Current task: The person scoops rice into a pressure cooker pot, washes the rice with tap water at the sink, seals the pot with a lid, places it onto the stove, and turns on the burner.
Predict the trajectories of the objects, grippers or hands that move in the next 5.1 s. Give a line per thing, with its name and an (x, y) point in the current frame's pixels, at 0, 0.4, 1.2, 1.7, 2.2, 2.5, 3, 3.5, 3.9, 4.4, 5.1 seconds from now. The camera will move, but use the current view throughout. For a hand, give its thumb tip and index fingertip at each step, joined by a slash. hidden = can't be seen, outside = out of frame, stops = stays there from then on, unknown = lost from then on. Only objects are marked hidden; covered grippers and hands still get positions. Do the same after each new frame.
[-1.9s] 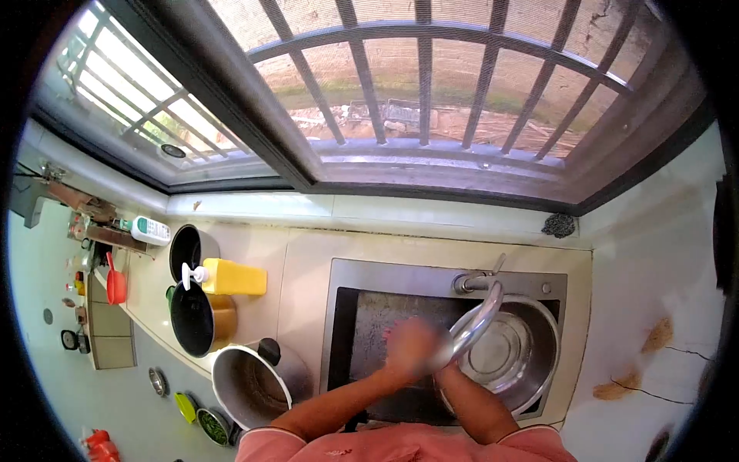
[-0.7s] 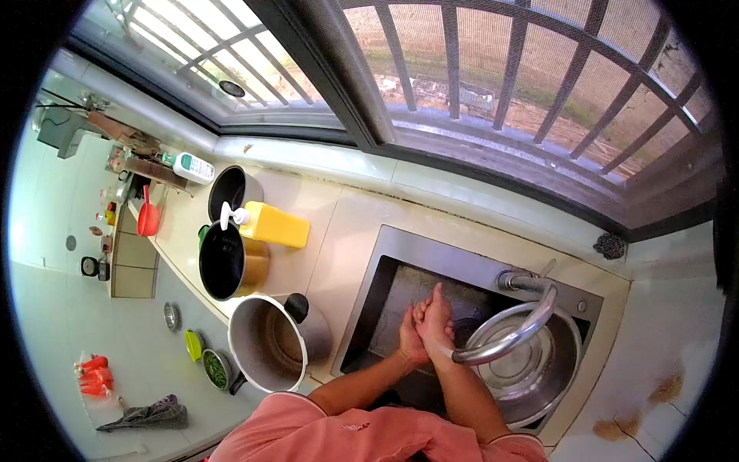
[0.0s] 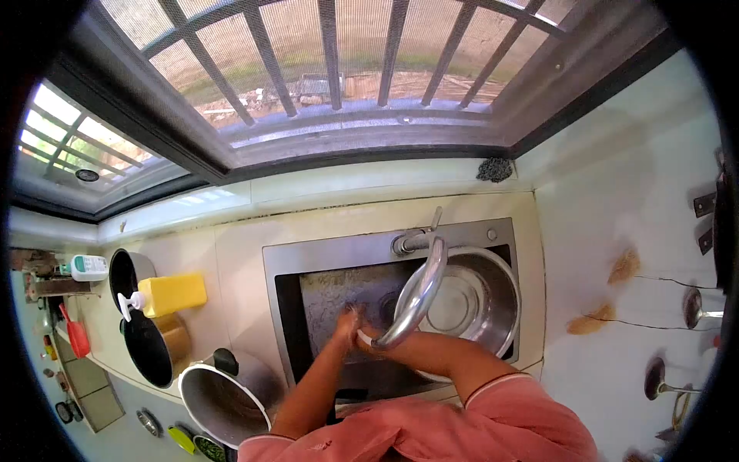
left hand: (363, 309)/(356, 305) (360, 315)/(360, 309) (338, 312)/(363, 310) (362, 304)/(373, 294) (370, 331)/(371, 317) (345, 314)/(355, 311) (342, 314)/(352, 323) (347, 307)/(371, 312) (348, 323)/(372, 316) (365, 297)/(373, 303) (370, 319)/(364, 313)
right hand: (349, 299)/(347, 304) (339, 303)/(342, 303) (347, 317)/(355, 308) (390, 312)/(354, 311) (362, 315)/(351, 318) (349, 298)/(341, 307) (347, 297)/(345, 309) (353, 326)/(362, 321) (371, 293)/(359, 308) (382, 357)/(367, 349) (424, 220)/(436, 205)

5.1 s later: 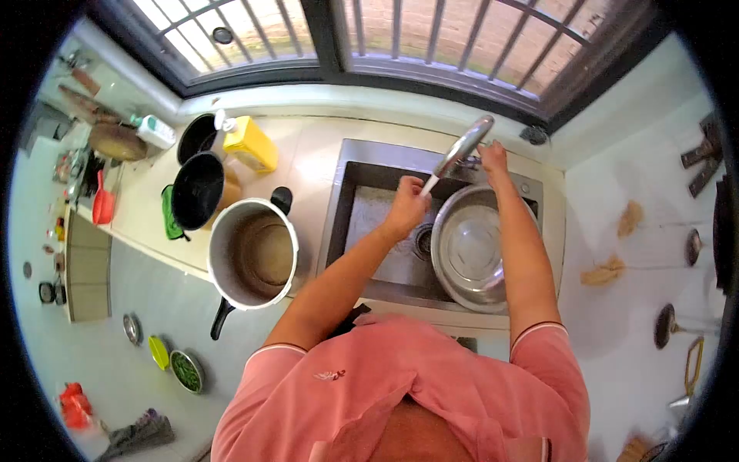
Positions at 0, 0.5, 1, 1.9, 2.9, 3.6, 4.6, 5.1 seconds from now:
silver pressure cooker pot with black handles: (255, 253) (255, 253) (255, 253) (255, 253) (265, 243) (246, 279) (173, 372) (173, 368)
left hand: (425, 192)/(421, 189) (410, 239)/(398, 243) (388, 272)/(383, 266) (367, 284)/(365, 275) (237, 315)/(240, 311) (223, 356)/(226, 347) (175, 376)/(175, 378) (165, 363)/(165, 365)
right hand: (477, 147)/(488, 144) (470, 160)/(475, 158) (405, 232)/(412, 229) (389, 252)/(390, 248) (361, 269)/(373, 263) (279, 284)/(290, 283) (134, 266)/(135, 264) (120, 273)/(122, 269)

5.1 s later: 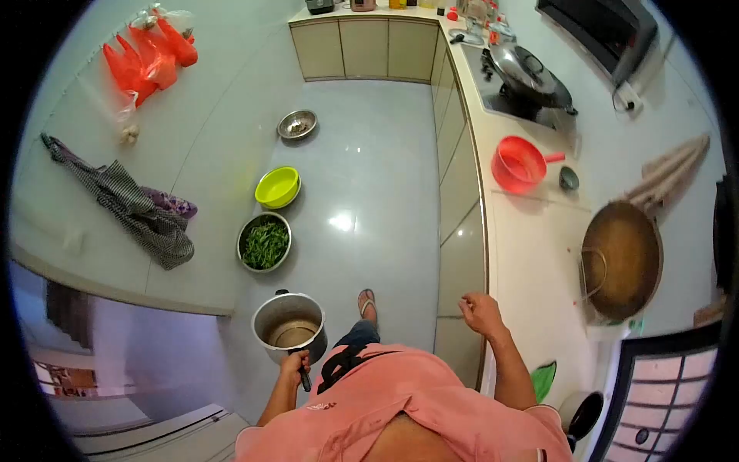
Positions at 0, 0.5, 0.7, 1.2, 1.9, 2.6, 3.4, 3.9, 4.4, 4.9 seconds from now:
silver pressure cooker pot with black handles: (290, 326) (308, 195) (320, 155) (336, 92) (371, 28) (400, 6) (415, 8) (419, 10) stops
left hand: (307, 351)/(304, 354) (319, 206)/(317, 208) (330, 161)/(328, 163) (346, 89)/(344, 90) (377, 23)/(375, 24) (399, 1)/(396, 2) outside stops
right hand: (463, 304)/(466, 302) (459, 186)/(463, 185) (456, 146)/(460, 147) (441, 65)/(443, 66) (451, 24)/(454, 25) outside outside outside outside outside

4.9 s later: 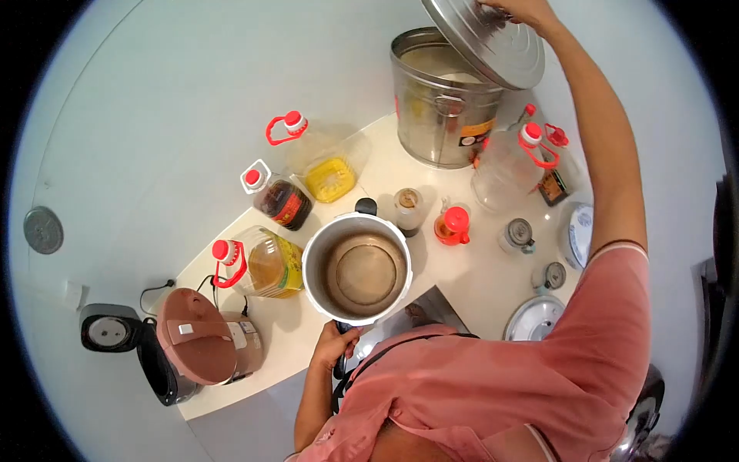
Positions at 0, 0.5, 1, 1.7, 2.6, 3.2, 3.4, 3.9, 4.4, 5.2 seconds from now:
silver pressure cooker pot with black handles: (357, 268) (356, 270) (358, 265) (370, 237) (363, 236) (364, 230) (363, 231) (362, 233) (362, 231) (362, 225)
round steel rice bin lid: (485, 32) (561, 237) (533, 362) (544, 344) (543, 346) (539, 304) stops
left hand: (362, 330)/(356, 332) (356, 326)/(349, 330) (357, 317)/(351, 324) (371, 288)/(366, 291) (357, 291)/(350, 294) (362, 283)/(354, 291) (364, 280)/(358, 283) (366, 276)/(357, 264) (367, 269)/(353, 260) (367, 264)/(354, 255)
right hand: (483, 3)/(509, 11) (572, 261)/(596, 246) (530, 372)/(544, 368) (543, 357)/(556, 356) (545, 364)/(556, 352) (488, 70)/(498, 67) (467, 69)/(479, 66) (442, 102)/(463, 100) (430, 99)/(422, 89) (423, 107)/(419, 99)

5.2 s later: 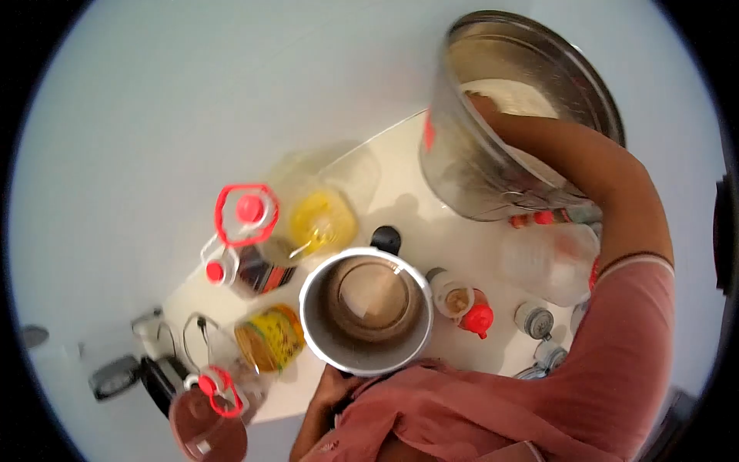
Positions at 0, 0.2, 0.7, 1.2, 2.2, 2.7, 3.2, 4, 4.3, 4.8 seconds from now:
silver pressure cooker pot with black handles: (366, 311) (367, 309) (367, 306) (366, 307) (364, 312) (364, 312) (360, 325) (352, 331) (357, 327) (362, 326)
small clear measuring cup: hidden hidden hidden (510, 136) (563, 137) (593, 132) (404, 392) (352, 352) (380, 379) (593, 174)
left hand: (371, 374)/(356, 349) (363, 373)/(359, 356) (364, 370)/(363, 360) (366, 372)/(361, 379) stops
right hand: (465, 126)/(461, 109) (470, 128)/(466, 112) (482, 152)/(476, 141) (519, 124)/(501, 122) (565, 115)/(553, 117) (593, 97)/(569, 95) (449, 308)/(435, 282) (365, 326)/(368, 300) (398, 326)/(402, 286) (578, 116)/(593, 99)

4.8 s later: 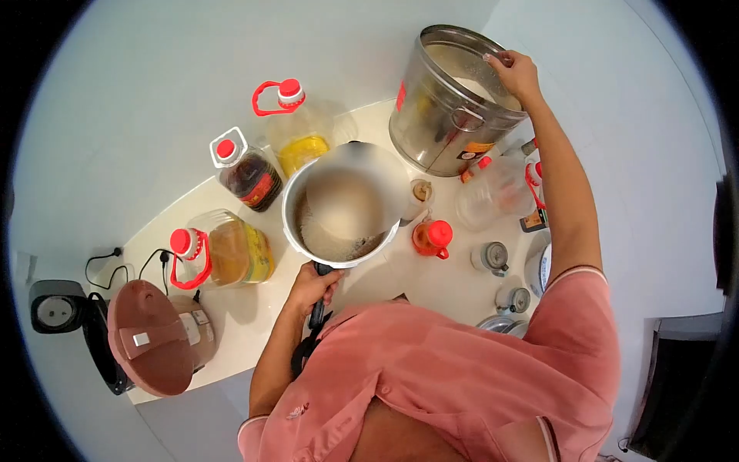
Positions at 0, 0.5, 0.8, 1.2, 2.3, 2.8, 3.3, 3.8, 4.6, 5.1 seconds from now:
silver pressure cooker pot with black handles: (342, 210) (336, 248) (326, 297) (329, 320) (341, 313) (334, 311) (331, 310) (330, 305) (328, 297) (328, 296)
round steel rice bin lid: (513, 329) (513, 329) (513, 329) (513, 329) (500, 363) (501, 360) (515, 380) (602, 219) (470, 61) (466, 70)
left hand: (343, 272)/(338, 276) (335, 313)/(328, 312) (322, 359)/(318, 349) (321, 379)/(317, 367) (320, 366)/(313, 367) (314, 365)/(306, 365) (312, 366)/(304, 364) (311, 366)/(306, 362) (325, 360)/(319, 356) (327, 360)/(320, 351)
right hand: (485, 57)/(498, 56) (356, 239)/(352, 238) (347, 286)/(341, 287) (333, 318)/(332, 313) (491, 399)/(501, 401) (501, 380)/(506, 378) (527, 382)/(530, 387) (629, 220)/(629, 241) (466, 43)/(493, 45) (456, 54)/(483, 59)

